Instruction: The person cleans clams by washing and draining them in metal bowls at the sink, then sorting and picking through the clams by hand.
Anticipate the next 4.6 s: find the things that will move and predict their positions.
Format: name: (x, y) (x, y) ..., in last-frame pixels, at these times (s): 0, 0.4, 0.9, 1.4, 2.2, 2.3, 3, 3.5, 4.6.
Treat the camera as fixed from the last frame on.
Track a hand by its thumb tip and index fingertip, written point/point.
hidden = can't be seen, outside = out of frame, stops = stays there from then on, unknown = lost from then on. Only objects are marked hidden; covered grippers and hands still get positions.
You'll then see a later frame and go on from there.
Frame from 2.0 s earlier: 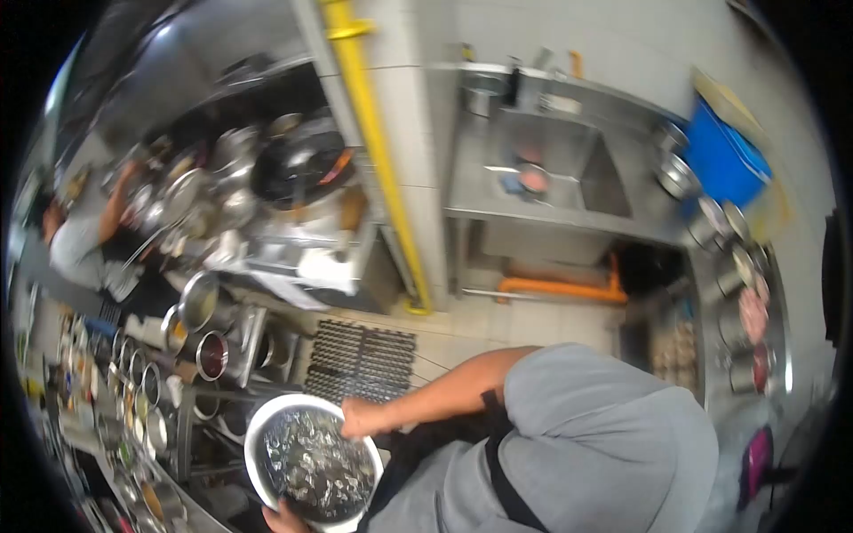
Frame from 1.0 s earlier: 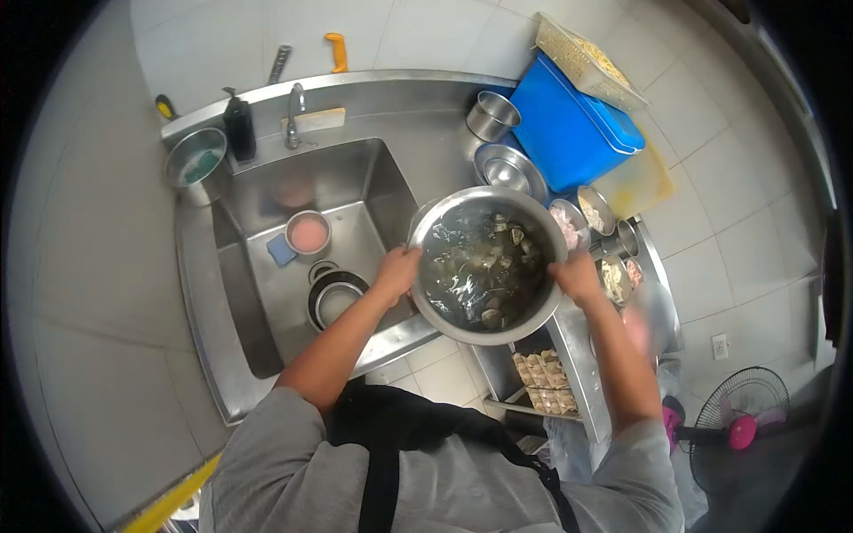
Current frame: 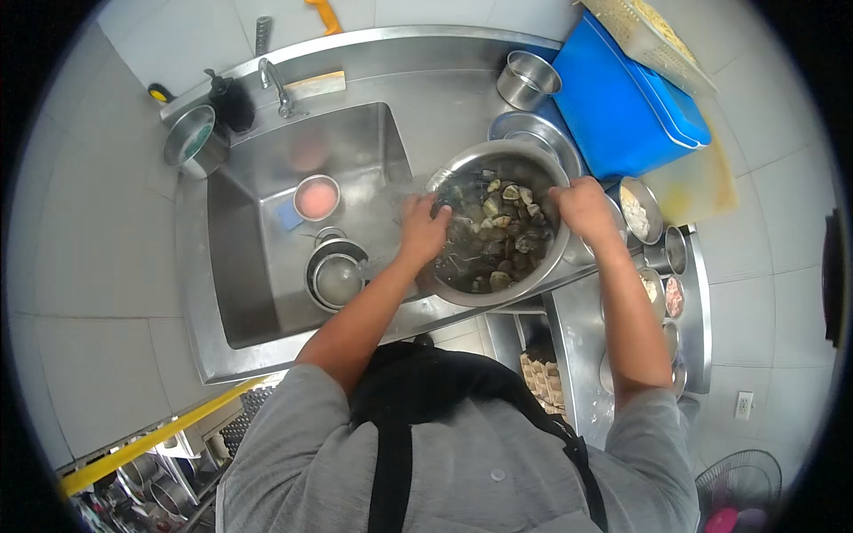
large steel basin: (494, 224) (493, 218) (473, 200) (453, 197) (420, 188) (431, 194) (525, 257) (522, 246) (467, 163)
perforated steel colander: (536, 141) (536, 141) (536, 141) (536, 141) (536, 141) (536, 141) (528, 155) (331, 209) (298, 213)
small shallow steel bowl: (528, 141) (528, 141) (528, 141) (528, 141) (528, 141) (528, 141) (528, 141) (323, 198) (335, 282)
left hand: (446, 208)/(430, 192) (458, 246)/(452, 243) (410, 210)/(399, 178) (481, 223)/(462, 170) (471, 209)/(449, 161) (474, 213)/(455, 163) (485, 140)/(476, 139) (286, 220)/(287, 222) (268, 230)/(272, 235)
right hand: (550, 192)/(564, 197) (557, 192)/(566, 200) (549, 178)/(559, 190) (520, 160)/(534, 172) (486, 142)/(505, 155) (507, 157)/(524, 169) (579, 291)/(577, 291) (572, 275)/(573, 274) (260, 102)/(259, 104)

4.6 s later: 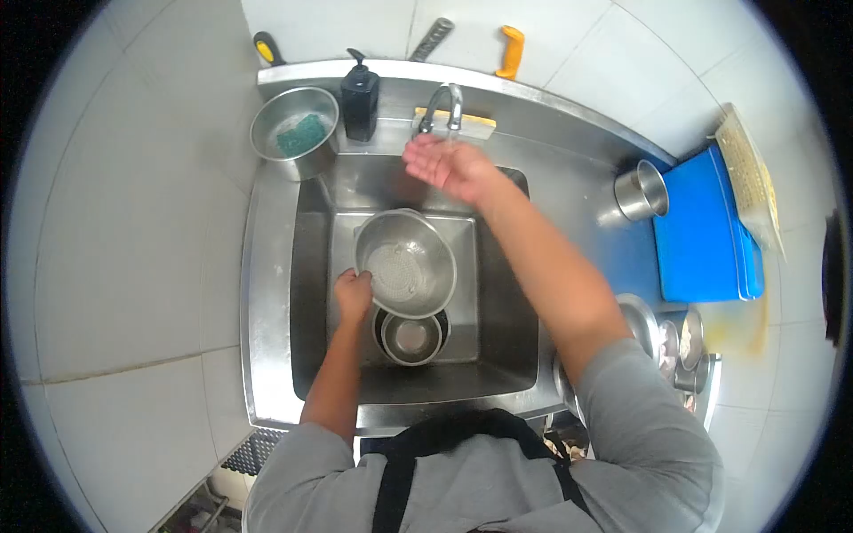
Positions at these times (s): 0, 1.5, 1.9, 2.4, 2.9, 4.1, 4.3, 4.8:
large steel basin: (637, 326) (609, 299) (562, 250) (505, 208) (507, 222) (569, 197) (585, 205) (562, 235)
perforated steel colander: (405, 264) (494, 258) (480, 252) (474, 221) (482, 235) (464, 231) (462, 236) (402, 252)
left hand: (366, 273)/(368, 279) (464, 285)/(460, 251) (475, 289)/(442, 250) (464, 255)/(433, 226) (458, 278)/(442, 246) (438, 274)/(429, 247) (434, 278)/(428, 252) (376, 293)/(374, 273)
right hand: (430, 137)/(419, 134) (660, 298)/(663, 301) (618, 214)/(618, 211) (540, 138)/(541, 135) (523, 131)/(525, 126) (629, 134)/(628, 129) (647, 160)/(646, 157) (614, 263)/(613, 265)

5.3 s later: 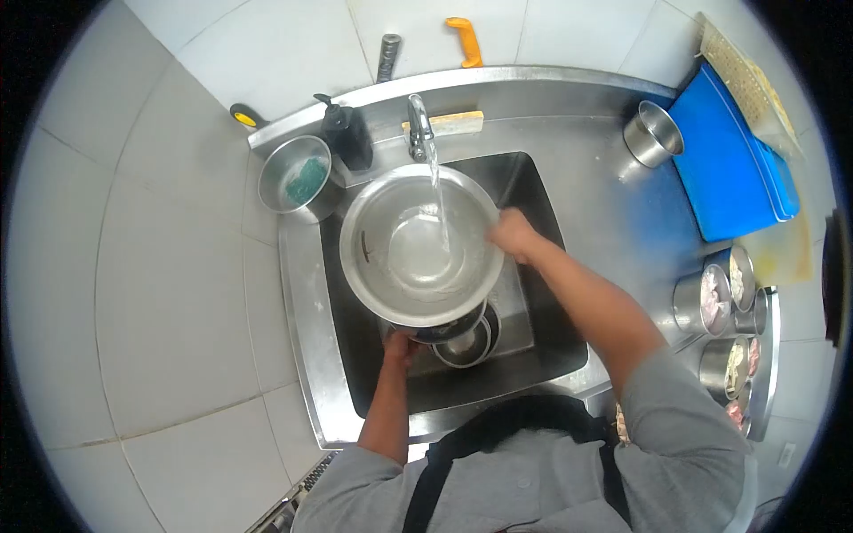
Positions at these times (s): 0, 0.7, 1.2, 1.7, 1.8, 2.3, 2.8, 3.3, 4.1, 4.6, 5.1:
large steel basin: (422, 245) (562, 129) (524, 193) (451, 239) (445, 240) (430, 255) (425, 258) (470, 249) (413, 255) stops
perforated steel colander: (437, 329) (424, 297) (409, 283) (424, 272) (427, 267) (411, 227) (388, 231) (418, 251) (453, 252) (424, 232) (445, 235)
left hand: (413, 329)/(412, 316) (404, 340)/(402, 323) (386, 336)/(389, 314) (398, 297)/(398, 288) (401, 285)/(398, 278) (418, 241)/(391, 219) (371, 246)/(344, 217) (374, 276)/(374, 266) (406, 257)/(410, 256) (380, 234)/(385, 232) (450, 259)/(441, 261)
right hand: (491, 233)/(493, 231) (584, 120)/(587, 111) (553, 139)/(551, 136) (492, 260)/(495, 262) (485, 260)/(487, 262) (467, 271)/(473, 275) (468, 263)/(473, 271) (458, 267)/(462, 271) (428, 210)/(418, 218) (444, 268)/(436, 253) (479, 209)/(456, 190)

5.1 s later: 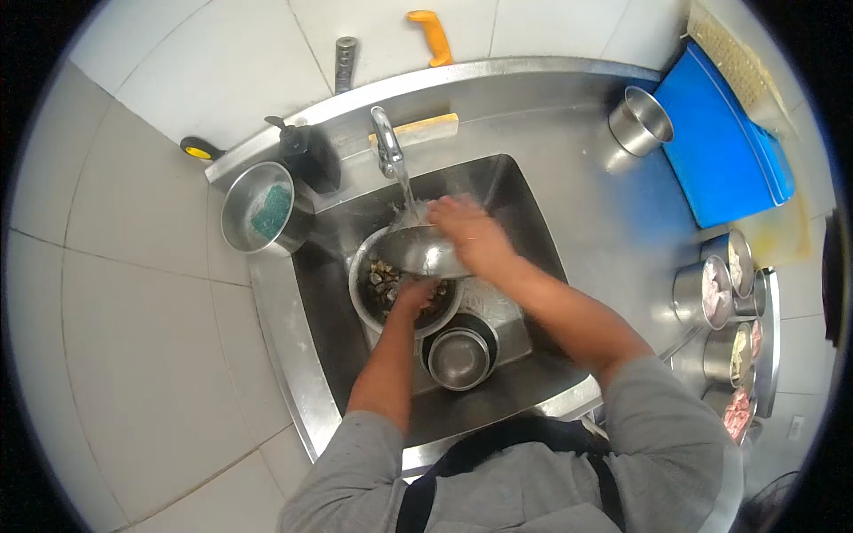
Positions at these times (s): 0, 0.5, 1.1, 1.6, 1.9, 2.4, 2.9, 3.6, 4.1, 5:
large steel basin: (404, 284) (404, 284) (404, 284) (404, 284) (386, 275) (409, 282) stops
perforated steel colander: (426, 252) (591, 167) stops
left hand: (435, 275)/(425, 277) (424, 238)/(425, 230) (370, 245)/(383, 244) (414, 235)/(423, 231) (367, 267)/(364, 266) (377, 270)/(390, 281) (369, 279)/(384, 285) (383, 258)/(397, 265) (393, 260)/(386, 273) (360, 291)/(352, 284)
right hand: (461, 228)/(434, 209) (598, 224)/(602, 219) (400, 215)/(396, 226) (407, 241)/(415, 238) (409, 256)/(410, 253) (408, 266)/(415, 273) (405, 266)/(417, 262) (410, 247)/(402, 260) (418, 258)/(416, 270) (473, 286)/(483, 286)

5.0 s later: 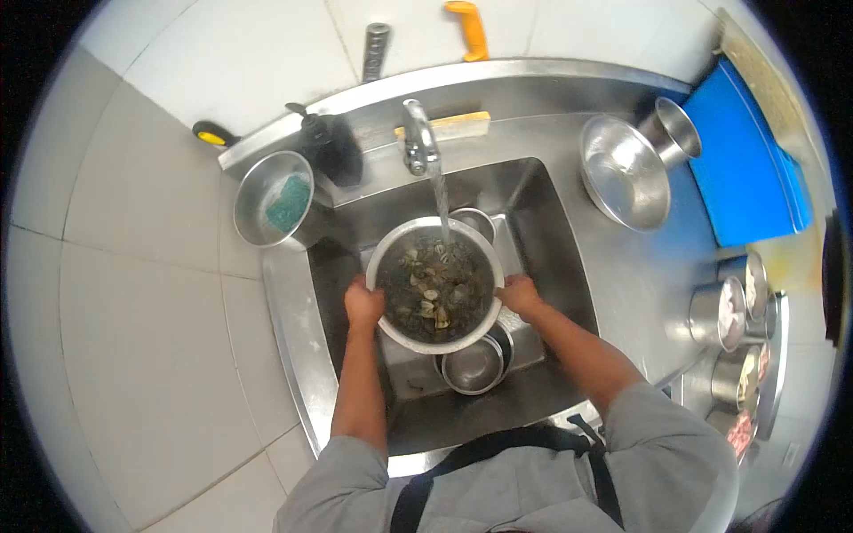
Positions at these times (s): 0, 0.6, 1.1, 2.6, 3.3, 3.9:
large steel basin: (435, 284) (635, 337) (693, 351) (669, 329) (698, 358) (681, 344)
left hand: (376, 290)/(368, 282) (538, 304)/(543, 307) (622, 329)/(611, 309) (667, 309)/(653, 264) (692, 341)/(700, 302) (676, 336)/(688, 304)
right hand: (493, 291)/(504, 292) (710, 344)/(713, 350) (742, 339)/(744, 335) (724, 304)/(728, 303) (741, 375)/(738, 380) (691, 344)/(692, 328)

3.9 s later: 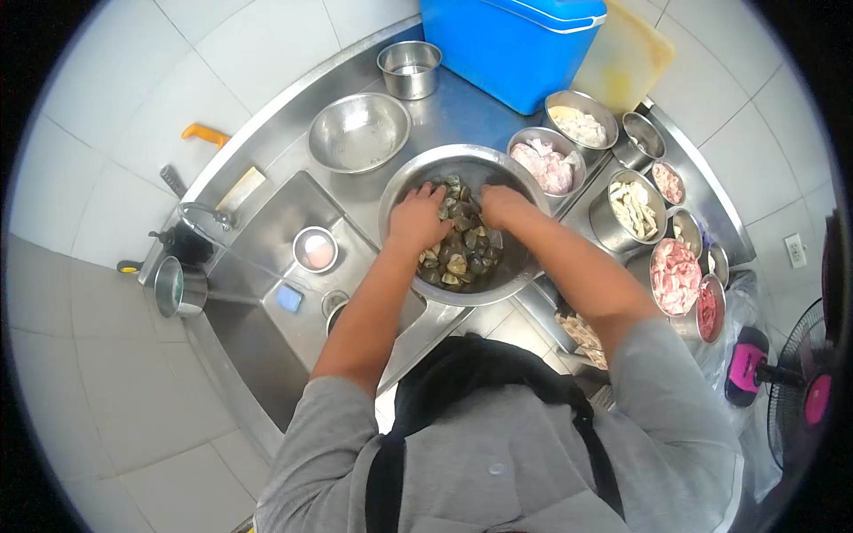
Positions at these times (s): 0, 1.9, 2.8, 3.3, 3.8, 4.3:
single clam shell: hidden hidden hidden (422, 242) (526, 246) hidden
left hand: (447, 220)/(441, 187) (378, 222)/(389, 221) (386, 229)/(372, 216) (382, 237)/(370, 222) (377, 245)/(365, 228) (450, 229)/(448, 191)
right hand: (493, 216)/(489, 202) (636, 441)/(638, 437) (465, 262)/(469, 250) (433, 248)/(429, 235) (523, 256)/(524, 249) (629, 433)/(625, 439)

